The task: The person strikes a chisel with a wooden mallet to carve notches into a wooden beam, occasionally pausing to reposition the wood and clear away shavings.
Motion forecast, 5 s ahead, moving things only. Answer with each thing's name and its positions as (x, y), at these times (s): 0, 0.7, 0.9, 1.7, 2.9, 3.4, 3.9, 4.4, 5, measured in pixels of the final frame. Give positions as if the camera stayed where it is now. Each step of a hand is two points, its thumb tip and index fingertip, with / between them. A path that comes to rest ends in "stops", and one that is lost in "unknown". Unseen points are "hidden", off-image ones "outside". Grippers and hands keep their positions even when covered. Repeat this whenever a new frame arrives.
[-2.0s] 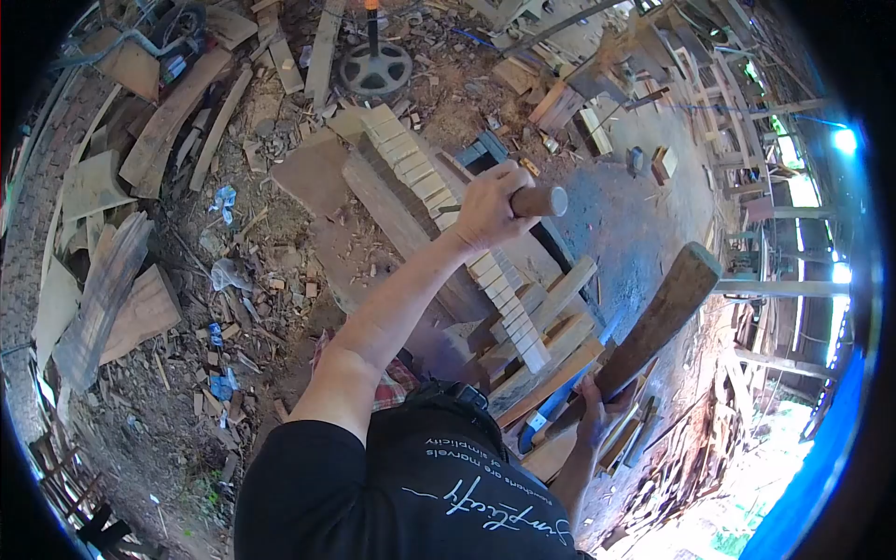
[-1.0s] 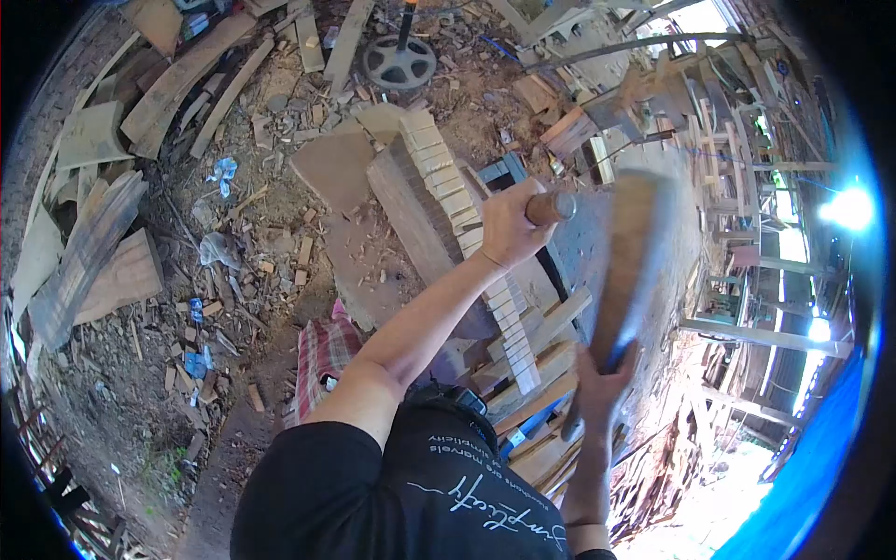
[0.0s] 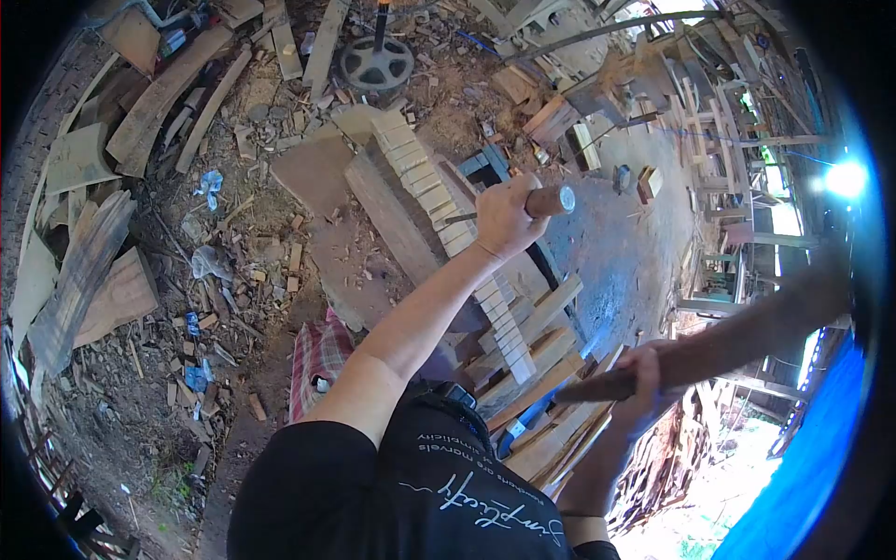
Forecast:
wooden-handled chisel: (531, 204) (527, 209) (525, 209) (527, 208) (524, 238) (505, 221) (488, 196) (483, 175) (474, 165)
club-shaped wooden mallet: (714, 350) (724, 391) (698, 344) (575, 276) (642, 332) (597, 320) (591, 305) (715, 332) (645, 260)
left hand: (548, 203)/(536, 198) (544, 205)/(532, 202) (542, 207)/(531, 200) (548, 209)/(538, 203) (542, 234)/(532, 231) (536, 213)/(513, 211) (510, 194)/(497, 187) (506, 178)/(494, 169) (494, 161)/(482, 154)
right hand: (645, 347)/(653, 343) (656, 369)/(694, 343) (638, 357)/(673, 330) (597, 328)/(613, 309) (594, 349)/(622, 332) (550, 355)/(581, 329) (541, 348)/(572, 318) (620, 330)/(672, 298) (572, 305)/(635, 270)

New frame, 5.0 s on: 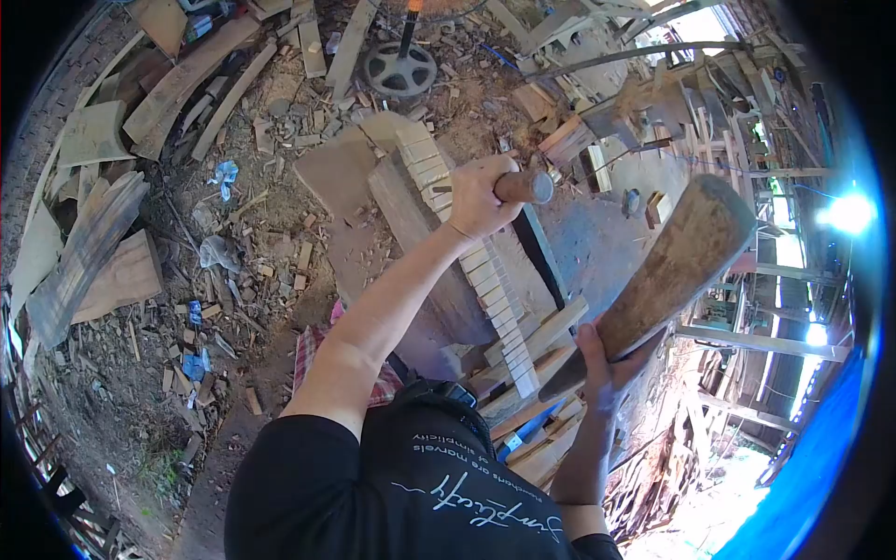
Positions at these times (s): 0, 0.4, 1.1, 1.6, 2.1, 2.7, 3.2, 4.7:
wooden-handled chisel: (503, 186) (501, 179) (504, 177) (444, 207) (518, 216) (516, 189) (512, 180) (527, 204)
club-shaped wooden mallet: (655, 290) (666, 268) (703, 272) (677, 260) (656, 274) (662, 306) (574, 261) (715, 376)
left hand: (522, 184)/(512, 176) (521, 183)/(512, 170) (521, 177)/(509, 166) (463, 204)/(454, 196) (531, 219)/(527, 203) (530, 190)/(522, 182) (529, 184)/(521, 173) (539, 205)/(532, 195)
right hand: (586, 327)/(645, 298) (592, 306)/(647, 278) (654, 282)/(676, 266) (621, 289)/(665, 267) (605, 310)/(637, 288) (581, 310)/(615, 285) (563, 304)/(607, 283) (647, 342)/(661, 329)

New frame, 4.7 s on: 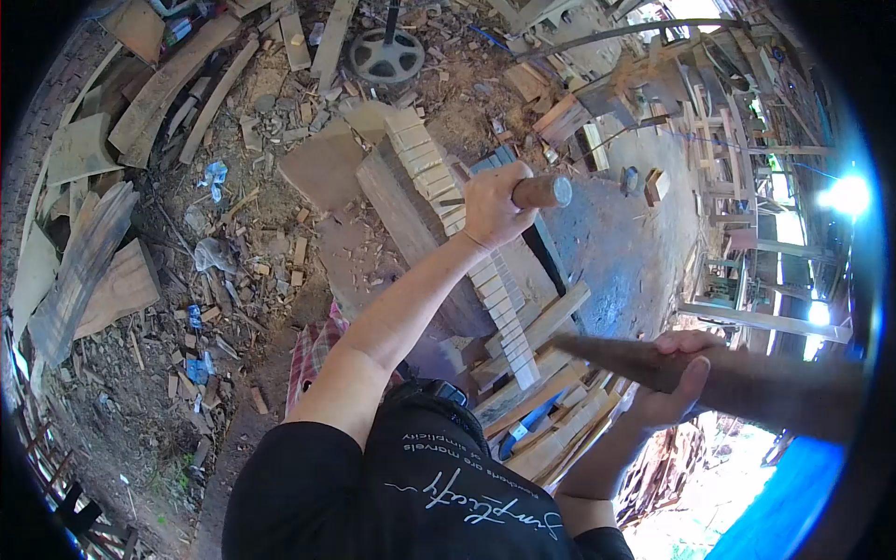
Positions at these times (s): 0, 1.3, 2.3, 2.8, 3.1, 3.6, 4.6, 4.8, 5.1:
wooden-handled chisel: (521, 195) (524, 194) (533, 252) (524, 237) (523, 225) (526, 228) (496, 239) (513, 251) (418, 196)
club-shaped wooden mallet: (721, 378) (725, 387) (617, 334) (709, 396) (610, 307) (672, 317) (708, 345) (684, 344) (593, 336)
left hand: (534, 195)/(525, 186) (537, 192)/(530, 187) (561, 245)/(544, 246) (543, 231)/(536, 228) (539, 223)/(532, 220) (543, 226)/(537, 221) (513, 238)/(510, 230) (523, 247)/(523, 240) (444, 202)/(431, 191)
right hand: (650, 341)/(665, 327) (667, 346)/(702, 322) (562, 377)/(593, 350) (628, 385)/(673, 360) (592, 348)/(617, 331) (620, 351)/(646, 329) (628, 362)/(652, 337) (621, 368)/(643, 344) (559, 377)/(578, 356)

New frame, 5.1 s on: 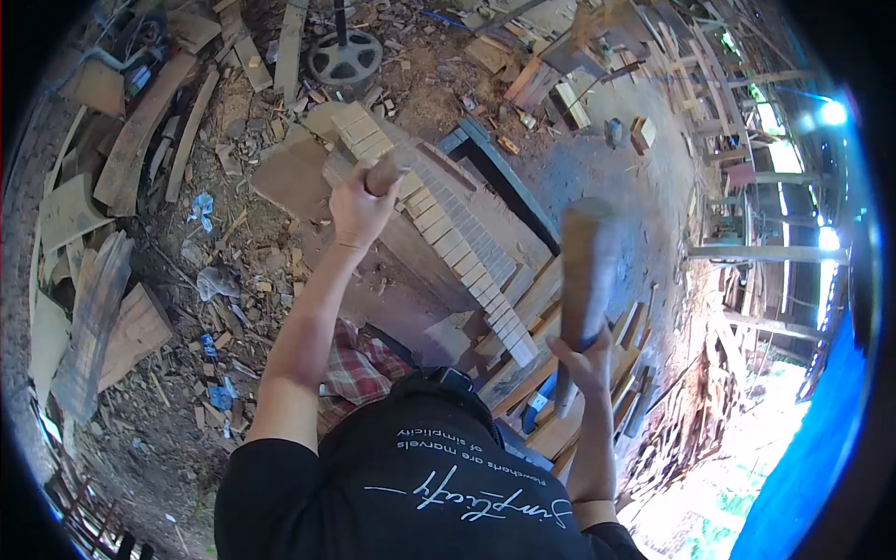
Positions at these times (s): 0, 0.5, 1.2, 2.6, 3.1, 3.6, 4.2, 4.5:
wooden-handled chisel: (377, 183) (379, 207) (425, 197) (526, 253) (534, 260) (529, 256) (534, 281) (526, 276)
club-shaped wooden mallet: (584, 291) (512, 325) (521, 294) (708, 388) (688, 385) (582, 320) (642, 334) (628, 329)
left hand: (403, 184)/(389, 175) (389, 213)/(379, 202) (457, 200)/(437, 209) (551, 248)/(541, 247) (552, 258)/(543, 256) (542, 251)/(535, 250) (560, 270)/(543, 274) (549, 269)/(538, 268)
right hand: (554, 339)/(572, 315) (510, 353)/(530, 335) (522, 328)/(542, 311) (652, 359)/(678, 344) (627, 376)/(654, 343) (590, 363)/(623, 342) (594, 370)/(638, 341) (587, 365)/(622, 337)

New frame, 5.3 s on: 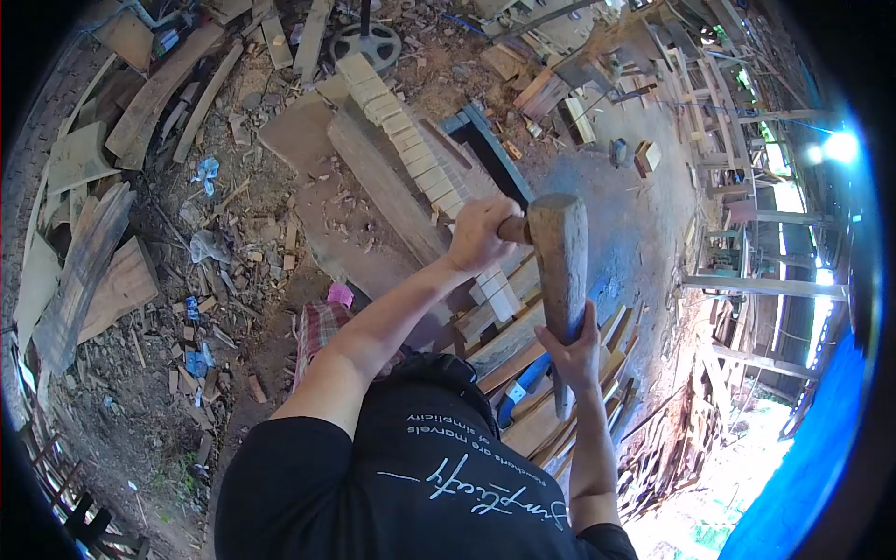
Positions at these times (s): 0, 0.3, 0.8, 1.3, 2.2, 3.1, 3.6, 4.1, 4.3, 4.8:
wooden-handled chisel: (504, 228) (507, 233) (517, 233) (507, 227) (486, 215) (518, 198) (511, 190) (514, 192) (517, 189) (525, 186)
club-shaped wooden mallet: (561, 287) (596, 291) (579, 295) (577, 298) (589, 296) (629, 288) (642, 263) (582, 260) (714, 310) (726, 308)
left hand: (520, 230)/(517, 223) (519, 233)/(521, 223) (534, 238)/(537, 220) (521, 226)/(525, 215) (498, 218)/(507, 202) (533, 196)/(530, 189) (527, 184)/(522, 178) (532, 186)/(527, 180) (534, 185)/(528, 178) (539, 179)/(536, 173)
right hand: (543, 329)/(575, 302) (558, 328)/(589, 305) (546, 331)/(576, 309) (545, 332)/(575, 309) (555, 326)/(581, 307) (578, 327)/(614, 304) (603, 296)/(648, 286) (572, 318)/(604, 306) (687, 286)/(694, 289) (686, 293)/(701, 269)

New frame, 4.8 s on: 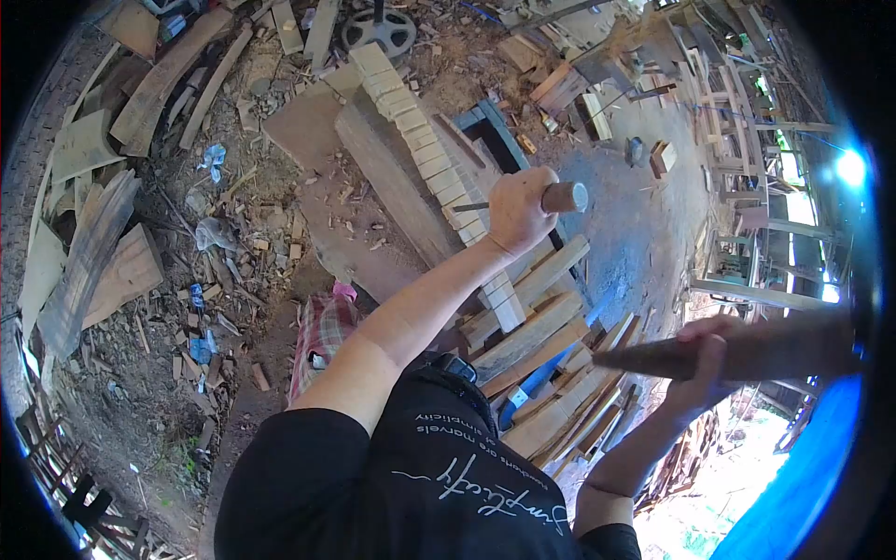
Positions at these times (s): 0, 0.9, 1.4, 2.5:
club-shaped wooden mallet: (735, 353) (735, 375) (722, 372) (608, 267)
right hand: (698, 333)/(716, 307) (721, 364)/(741, 327) (694, 369)/(707, 344) (571, 315)/(609, 283)

